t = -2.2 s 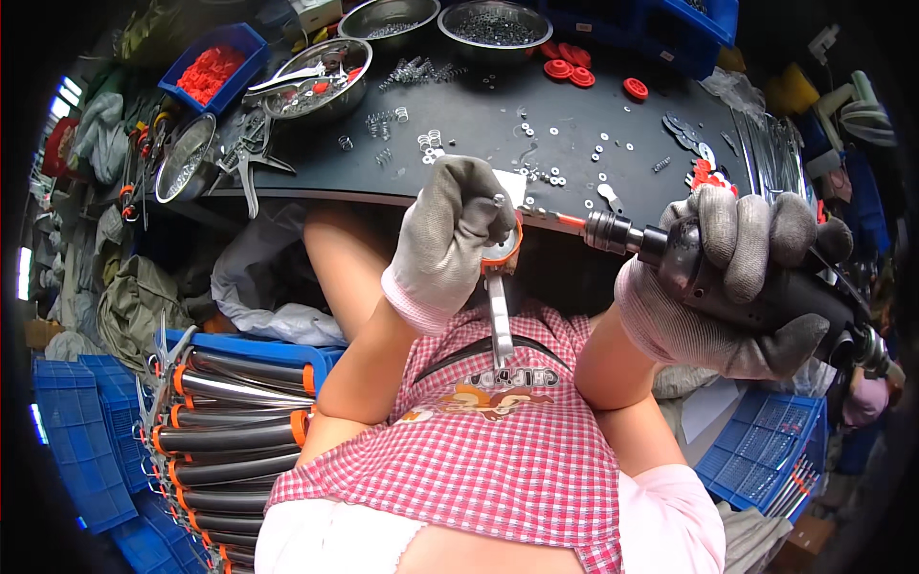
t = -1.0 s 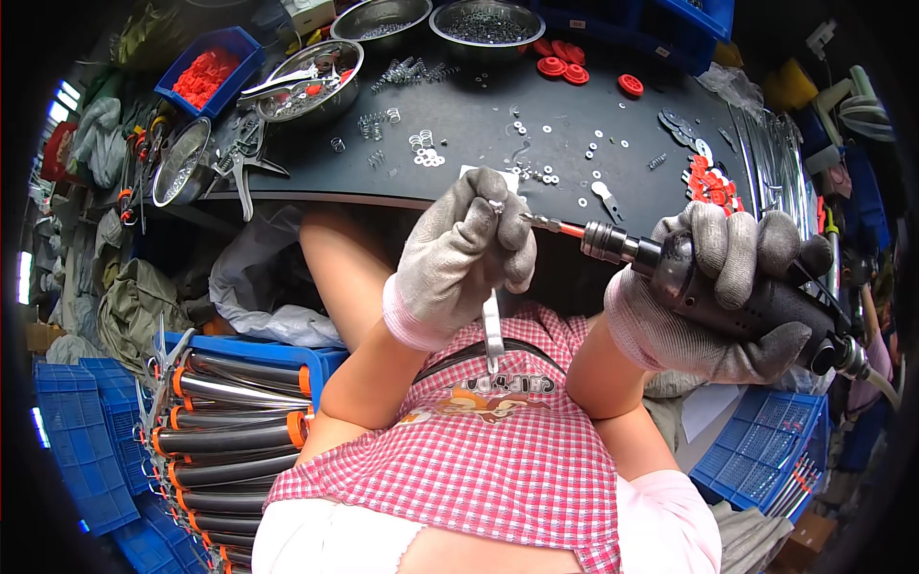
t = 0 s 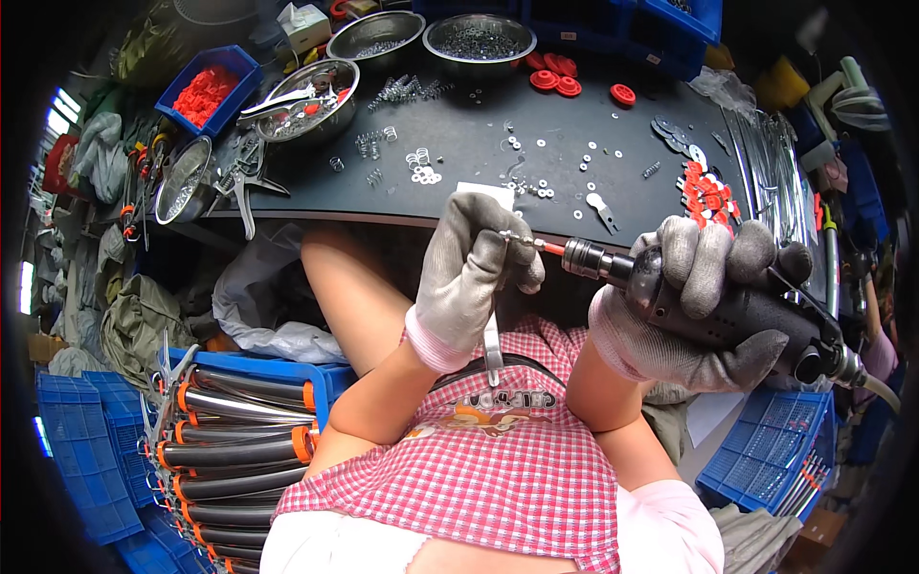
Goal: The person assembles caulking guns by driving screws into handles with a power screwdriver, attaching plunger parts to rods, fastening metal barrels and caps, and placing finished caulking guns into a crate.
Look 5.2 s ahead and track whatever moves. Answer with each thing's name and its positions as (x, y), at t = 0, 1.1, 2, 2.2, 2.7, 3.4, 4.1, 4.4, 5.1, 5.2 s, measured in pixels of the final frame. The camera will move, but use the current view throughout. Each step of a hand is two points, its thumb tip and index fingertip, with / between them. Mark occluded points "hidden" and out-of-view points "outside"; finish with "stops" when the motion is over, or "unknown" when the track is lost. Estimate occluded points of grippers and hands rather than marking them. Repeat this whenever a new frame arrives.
black power screwdriver: (704, 304) (630, 222) (563, 209) (534, 191) (429, 167) (426, 155) (711, 265) (721, 275) (711, 239) (699, 246)
caulking gun handle with orange collar and rod: (491, 327) (488, 265) (499, 280) (496, 268) (492, 254) (482, 248) stops
small screw: (507, 237) (504, 233) (475, 235) (461, 226) hidden hidden hidden hidden hidden hidden
left hand: (497, 230)/(508, 226) (506, 328)/(499, 265) (495, 342)/(504, 278) (498, 318)/(501, 275) (506, 307)/(501, 271) (500, 301)/(505, 266) (492, 179)/(494, 163) (499, 183)/(495, 173) (504, 218)/(492, 198) (502, 228)/(489, 203)
right hand: (781, 365)/(804, 238) (710, 221)/(687, 169) (631, 204)/(594, 146) (604, 208)/(556, 102) (511, 162)/(490, 88) (443, 156)/(466, 92) (755, 276)/(736, 208) (744, 285)/(732, 225) (816, 285)/(788, 189) (807, 307)/(782, 206)

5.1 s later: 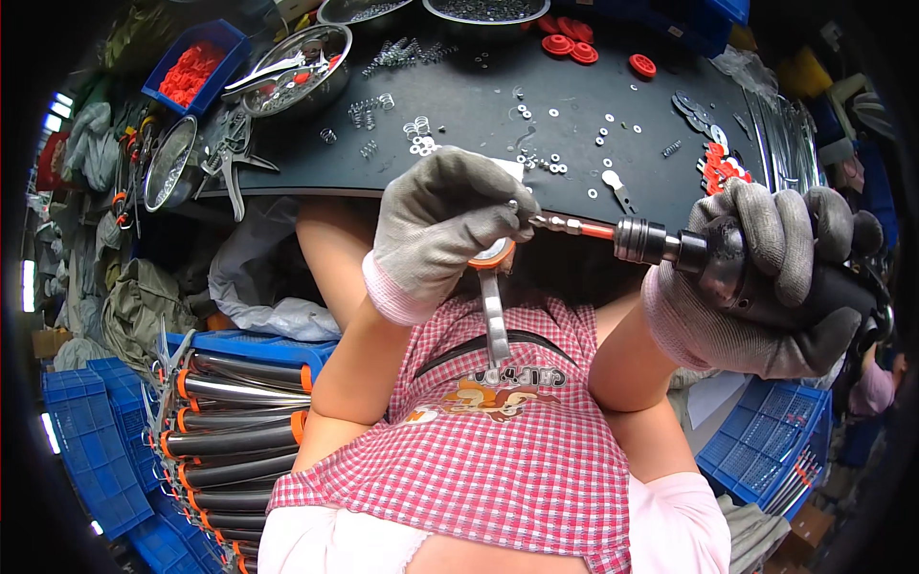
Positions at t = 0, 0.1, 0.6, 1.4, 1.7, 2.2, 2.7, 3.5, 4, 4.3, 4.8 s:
black power screwdriver: (754, 276) (741, 284) (711, 302) (541, 173) (445, 141) (670, 136) (623, 162) (633, 174) stops
caulking gun handle with orange collar and rod: (490, 258) (490, 258) (490, 258) (493, 240) (485, 238) (485, 238) (480, 243) (480, 243) (480, 243) (488, 256) (489, 249)
red plunger disc: (642, 66) (642, 66) (642, 66) (642, 66) (642, 66) (642, 66) (642, 66) (625, 130) (477, 217) (481, 228) (488, 229)
small screw: (514, 207) (513, 219) (506, 240) (456, 245) hidden hidden hidden hidden hidden hidden hidden
left hand: (511, 215)/(498, 190) (508, 229)/(494, 196) (507, 252)/(457, 222) (529, 271)/(467, 180) (530, 260)/(484, 178) (487, 238)/(450, 176) (408, 156)/(395, 151) (475, 219)/(471, 210) (480, 241)/(458, 192) (490, 249)/(477, 206) (501, 256)/(476, 181)
right hand: (850, 343)/(840, 226) (837, 369)/(834, 249) (806, 400)/(838, 267) (549, 161)/(538, 94) (430, 156)/(439, 114) (653, 134)/(663, 118) (611, 177)/(636, 161) (632, 139)/(642, 120) (509, 233)/(513, 224) (578, 205)/(582, 194) (569, 179)/(578, 169)

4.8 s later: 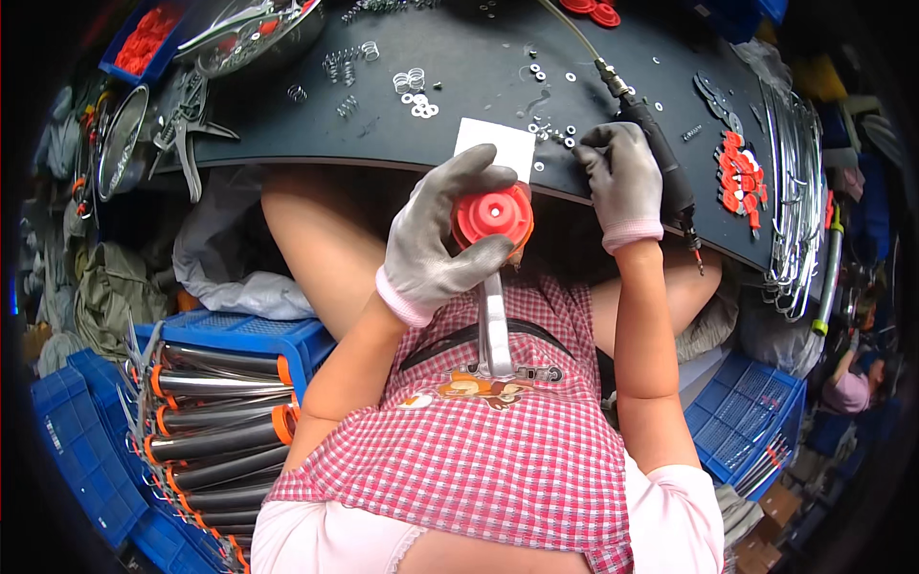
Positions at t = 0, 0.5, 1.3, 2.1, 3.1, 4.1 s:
caulking gun handle with orange collar and rod: (494, 237) (488, 238) (485, 234) (493, 232) (756, 492) (862, 395)
red plunger disc: (494, 212) (489, 210) (489, 209) (498, 205) hidden (880, 407)
left hand: (510, 246)/(482, 154) (523, 249)/(477, 149) (530, 247)/(473, 137) (539, 247)/(427, 131) (394, 257)/(390, 259) (561, 343)/(569, 384)
right hand: (581, 153)/(591, 143) (515, 223)/(517, 206) (514, 217)/(528, 209) (530, 203)/(528, 145) (737, 562)/(773, 535) (832, 355)/(850, 372)

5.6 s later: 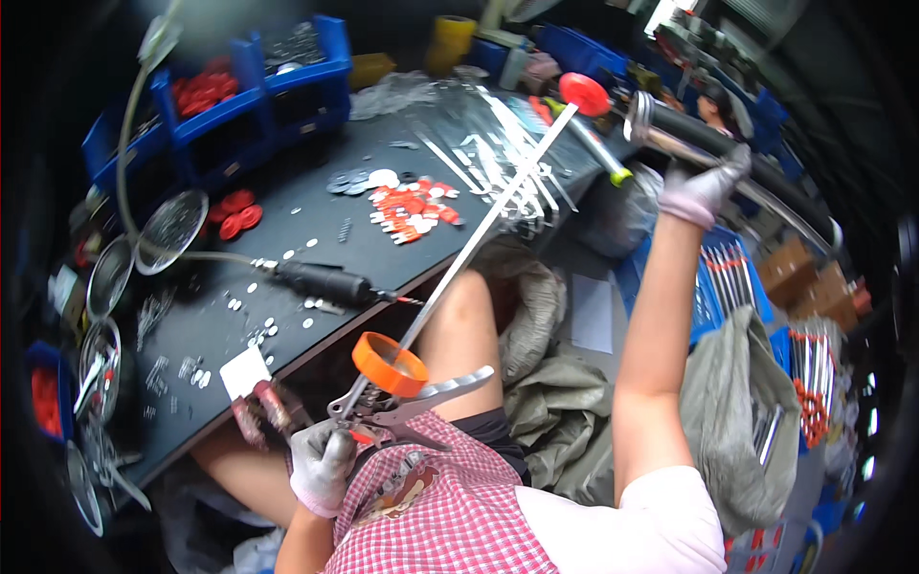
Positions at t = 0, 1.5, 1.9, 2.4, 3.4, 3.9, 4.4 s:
caulking gun handle with orange collar and rod: (381, 395) (218, 480) (243, 514) (211, 508) (216, 525) stops
shiny metal barrel: (732, 165) (266, 205) (326, 335) (374, 374) (377, 406) (363, 405) (357, 413)
orange end cap: hidden hidden (491, 297) (498, 275) (522, 309) (484, 300) (463, 287)
left hand: (346, 433)/(361, 446) (234, 457)/(176, 401) (269, 496)/(218, 449) (243, 509)/(218, 461) (238, 536)/(239, 494) (243, 530)/(225, 483) (237, 525)/(221, 484)
right hand: (748, 149)/(727, 133) (496, 306)/(499, 303) (495, 293)/(499, 292) (514, 321)/(462, 244) (527, 341)/(487, 287) (515, 358)/(440, 272) (488, 336)/(432, 258)

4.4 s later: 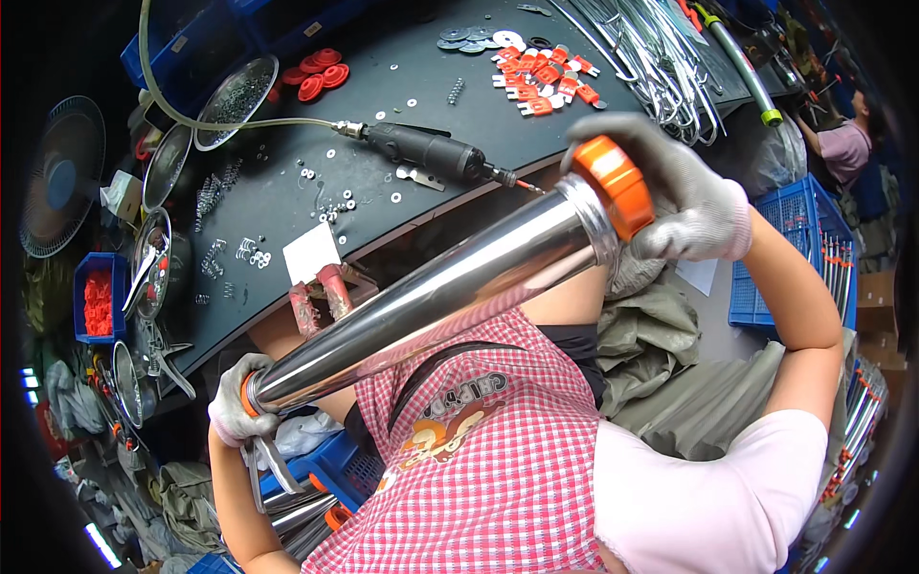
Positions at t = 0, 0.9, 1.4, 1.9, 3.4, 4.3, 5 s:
caulking gun handle with orange collar and rod: (253, 409) (264, 423) (281, 425) (265, 450) outside stops
shiny metal barrel: (438, 301) (424, 316) (372, 347) (263, 354) (291, 542) stops
orange end cap: (615, 187) (617, 203) (611, 174) hidden (331, 499) stops
bare metal caulking gun handle: hidden hidden hidden hidden hidden (242, 417) (251, 369)
left hand: (277, 419)/(270, 371) (285, 437)/(282, 384) (309, 446)/(285, 376) (276, 447)/(220, 424) (240, 446)/(240, 450) (234, 429)/(224, 432) (297, 430)/(249, 410)
right hand: (630, 261)/(575, 137) (621, 291)/(566, 149) (577, 159)/(536, 142) (422, 64)/(384, 51) (333, 497)/(294, 493) (381, 354)/(358, 357) (280, 379)/(257, 358)

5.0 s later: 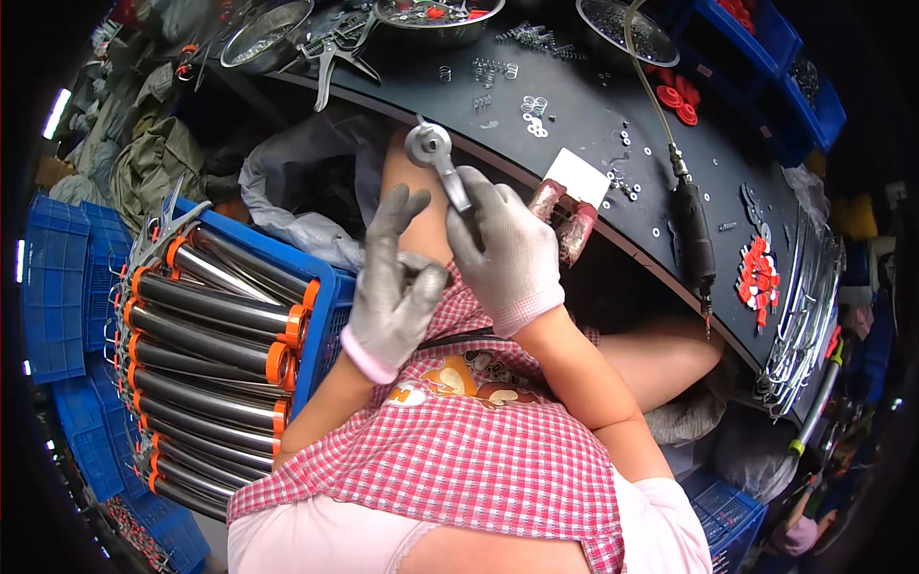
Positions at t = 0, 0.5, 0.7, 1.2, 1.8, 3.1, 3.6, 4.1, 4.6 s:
bare metal caulking gun handle: (448, 175) (358, 178) (378, 160) (534, 145) (488, 161) (552, 118) (553, 135) (554, 131) (498, 153)
metal release tab with red grip: hidden hidden hidden hidden hidden (793, 289) (565, 183) (557, 183) (498, 196)
small coil spring: hidden hidden hidden (550, 162) (475, 190) (553, 137) (556, 155) (554, 147) hidden
left hand: (439, 269)/(397, 193) (364, 177)/(362, 157) (380, 156)/(390, 144) (537, 177)/(542, 154) (486, 180)/(490, 164) (542, 140)/(552, 130) (544, 164)/(548, 142) (546, 164)/(550, 135) (515, 230)/(496, 169)
right hand: (460, 214)/(465, 176) (475, 101)/(488, 99) (474, 116)/(477, 103) (558, 175)/(561, 169) (665, 291)/(668, 271) (778, 309)/(780, 294) (581, 193)/(559, 197) (581, 181)/(557, 184) (510, 205)/(517, 201)

